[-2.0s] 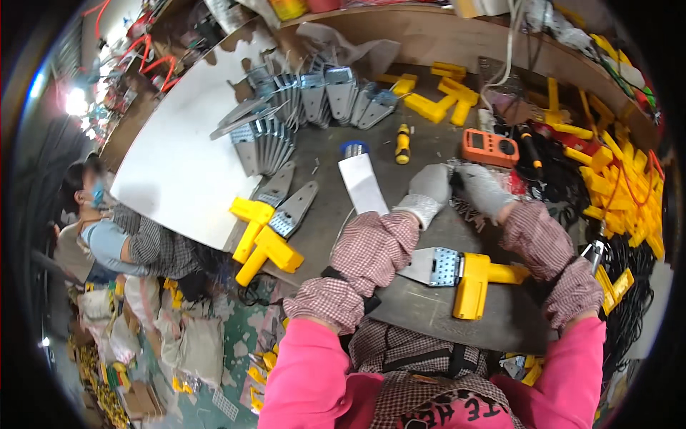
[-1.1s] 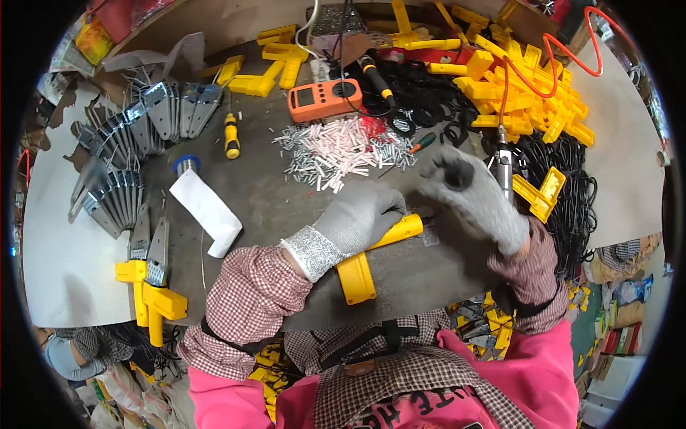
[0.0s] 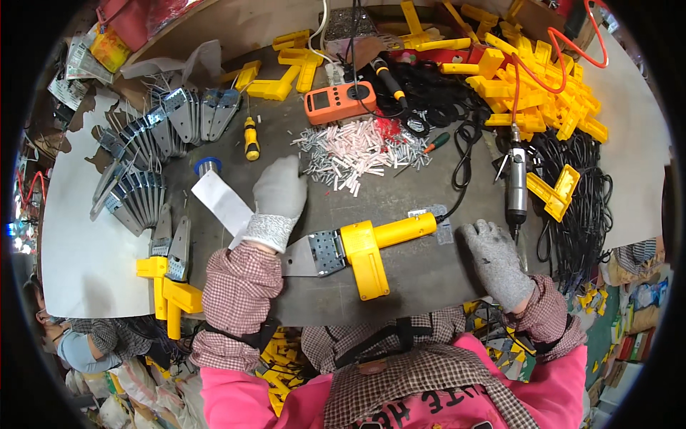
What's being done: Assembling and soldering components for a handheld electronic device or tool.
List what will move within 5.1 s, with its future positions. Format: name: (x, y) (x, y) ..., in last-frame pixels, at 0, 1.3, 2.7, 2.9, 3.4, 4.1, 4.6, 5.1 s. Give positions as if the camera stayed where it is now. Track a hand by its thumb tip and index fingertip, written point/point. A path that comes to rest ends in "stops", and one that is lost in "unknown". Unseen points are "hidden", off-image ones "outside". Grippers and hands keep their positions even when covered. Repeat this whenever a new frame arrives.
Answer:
yellow welding tool with metal plate and black cord: (362, 247) (371, 253) (372, 252) (371, 253) (371, 254) (391, 238) (376, 246) (364, 250)
silver pneumatic screwdriver: (517, 182) (512, 170) (490, 185) (496, 198) (482, 181) (409, 344) (405, 230) (365, 148)
left hand: (300, 178)/(294, 173) (394, 239)/(401, 202) (421, 240)/(422, 217) (420, 242)/(420, 215) (419, 242)/(413, 218) (429, 234)/(415, 225) (374, 247)/(369, 226) (362, 248)/(361, 218)
right hand: (479, 250)/(468, 232) (484, 211)/(498, 181) (499, 225)/(481, 190) (503, 233)/(483, 210) (494, 221)/(466, 184) (432, 338)/(404, 311) (422, 232)/(395, 219) (343, 184)/(333, 168)

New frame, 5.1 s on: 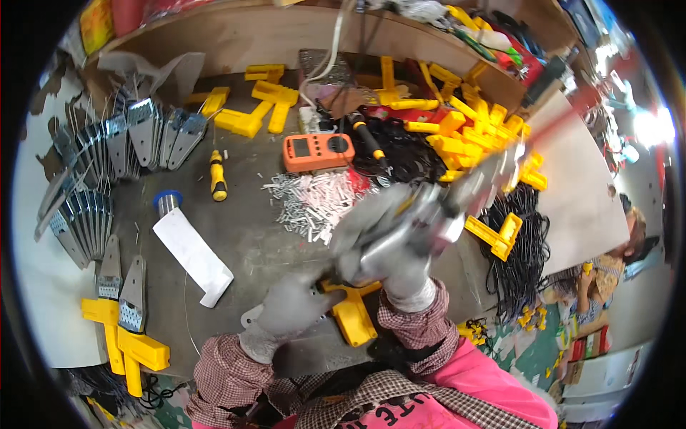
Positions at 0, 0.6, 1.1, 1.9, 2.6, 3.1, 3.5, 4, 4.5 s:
yellow welding tool with metal plate and black cord: (345, 300) (377, 329) (367, 307) (366, 309) (357, 322) (360, 313) (362, 312) stops
silver pneumatic screwdriver: (418, 225) (474, 250) stops
left hand: (342, 299)/(338, 269) (387, 302)/(375, 283) (336, 311)/(334, 323) (354, 243)/(359, 229) (363, 318)/(366, 297) (360, 328)/(366, 294) (366, 329)/(367, 295) (363, 331)/(367, 294) (372, 326)/(372, 297)
right hand: (373, 250)/(353, 230) (448, 182)/(443, 175) (405, 218)/(399, 207) (414, 257)/(411, 246) (392, 325)/(389, 314) (380, 329)/(375, 313) (384, 326)/(374, 312) (384, 323)/(380, 312) (382, 327)/(380, 305)

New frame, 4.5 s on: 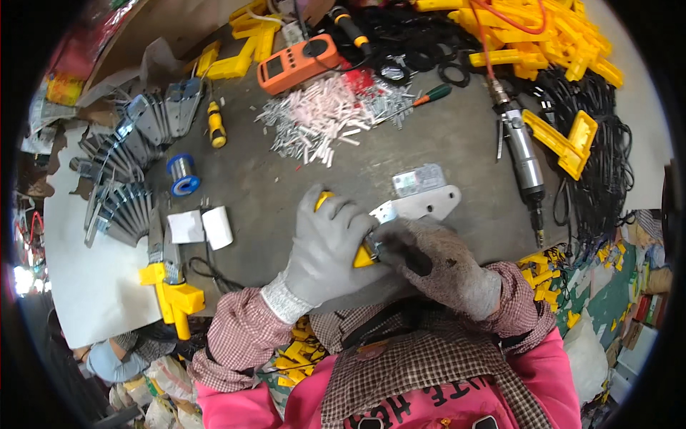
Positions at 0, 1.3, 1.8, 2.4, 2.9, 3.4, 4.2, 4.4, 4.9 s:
yellow welding tool with metal plate and black cord: (362, 243) (343, 229) (345, 228) (337, 229) (338, 244) (345, 252) (346, 265) stops
silver pneumatic screwdriver: (521, 156) (448, 154) (447, 151) (447, 141) (428, 131) (459, 162) (441, 155) (462, 175) (457, 182)
left hand: (380, 261)/(371, 225) (356, 235)/(344, 204) (365, 236)/(346, 201) (343, 222)/(342, 205) (356, 248)/(339, 199) (317, 285)/(291, 266) (312, 283)/(289, 262) stops
right hand: (388, 264)/(379, 235) (444, 148)/(433, 130) (460, 157)/(429, 120) (425, 148)/(417, 119) (421, 125)/(402, 108) (469, 152)/(453, 127) (440, 149)/(428, 130) (466, 163)/(452, 139) (461, 169)/(447, 144)

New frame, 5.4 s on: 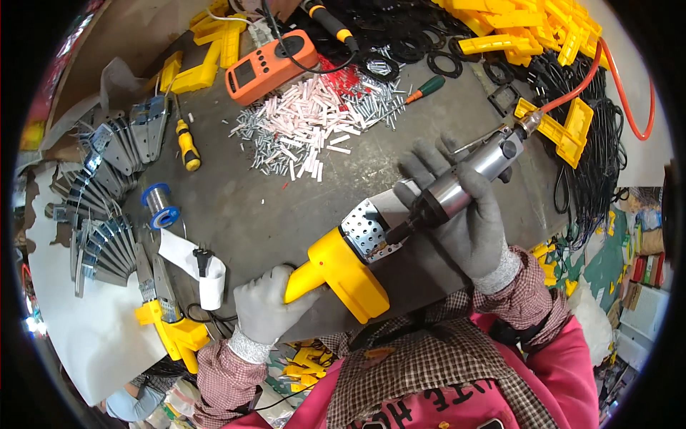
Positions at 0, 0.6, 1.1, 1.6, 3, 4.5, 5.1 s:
yellow welding tool with metal plate and black cord: (341, 266) (402, 250) (304, 268) (275, 303) (279, 293) stops
silver pneumatic screwdriver: (465, 180) (533, 148) stops
white sticker strip: (196, 264) (196, 264) (196, 264) (195, 225) (201, 180) (191, 211) (210, 277)
left hand: (317, 290)/(291, 278) (336, 265)/(356, 244) (363, 175)/(339, 164) (236, 238)/(213, 230) (165, 188)/(167, 169) (199, 254)/(175, 239) (224, 300)/(217, 276)
right hand: (465, 166)/(443, 145) (209, 240)/(196, 240) (141, 34)/(138, 41) (264, 27)/(258, 23) (305, 17)/(299, 6) (222, 209)/(221, 195) (267, 84)/(236, 77)

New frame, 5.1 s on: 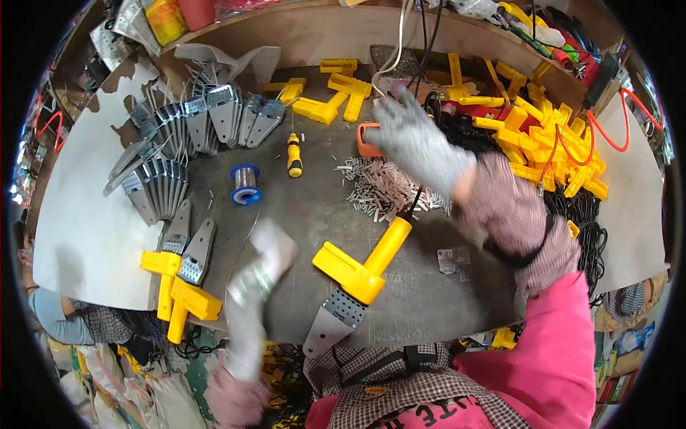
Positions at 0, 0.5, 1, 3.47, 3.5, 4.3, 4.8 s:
yellow welding tool with metal plate and black cord: (354, 278) (343, 256) (266, 408) hidden hidden hidden hidden
white sticker strip: (265, 261) (303, 164) stops
pink water bottle: (197, 13) (197, 13) hidden (326, 333) (331, 331) (357, 318) hidden
small stack of metal heating plates: (132, 161) (132, 161) hidden (135, 155) (137, 155) (130, 161) (137, 142)
left hand: (278, 281)/(279, 261) (407, 230)/(402, 208) (293, 398)/(288, 394) (142, 148)/(128, 155) (144, 149)/(130, 156) (130, 178)/(115, 173) (143, 180)/(131, 186)
right hand: (394, 152)/(378, 136) (400, 117)/(394, 105) (391, 369)/(368, 340) (357, 332)/(358, 298) (361, 330)/(360, 297) (384, 336)/(381, 290) unknown

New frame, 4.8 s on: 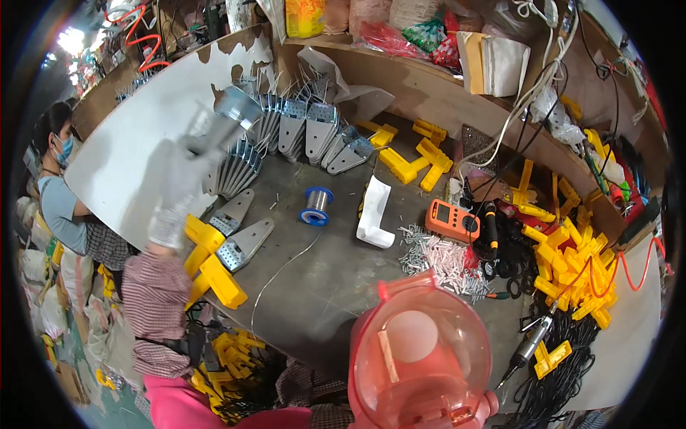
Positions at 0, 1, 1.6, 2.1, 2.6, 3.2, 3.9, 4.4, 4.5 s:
pink water bottle: hidden hidden hidden (429, 366) (405, 377) (418, 370) (405, 333) (298, 38) (313, 9)
small stack of metal heating plates: (228, 118) (274, 173) (268, 186) stops
yellow welding tool with metal plate: (220, 277) (220, 277) (220, 277) (221, 286) (217, 280) (195, 231) stops
left hand: (219, 156)/(203, 154) (271, 193)/(254, 182) (256, 242)/(239, 219) (238, 281)/(222, 258) (198, 299)/(190, 278) (174, 248)/(167, 223) (203, 254)/(199, 229) (340, 236)/(349, 219) (342, 233)/(351, 220)

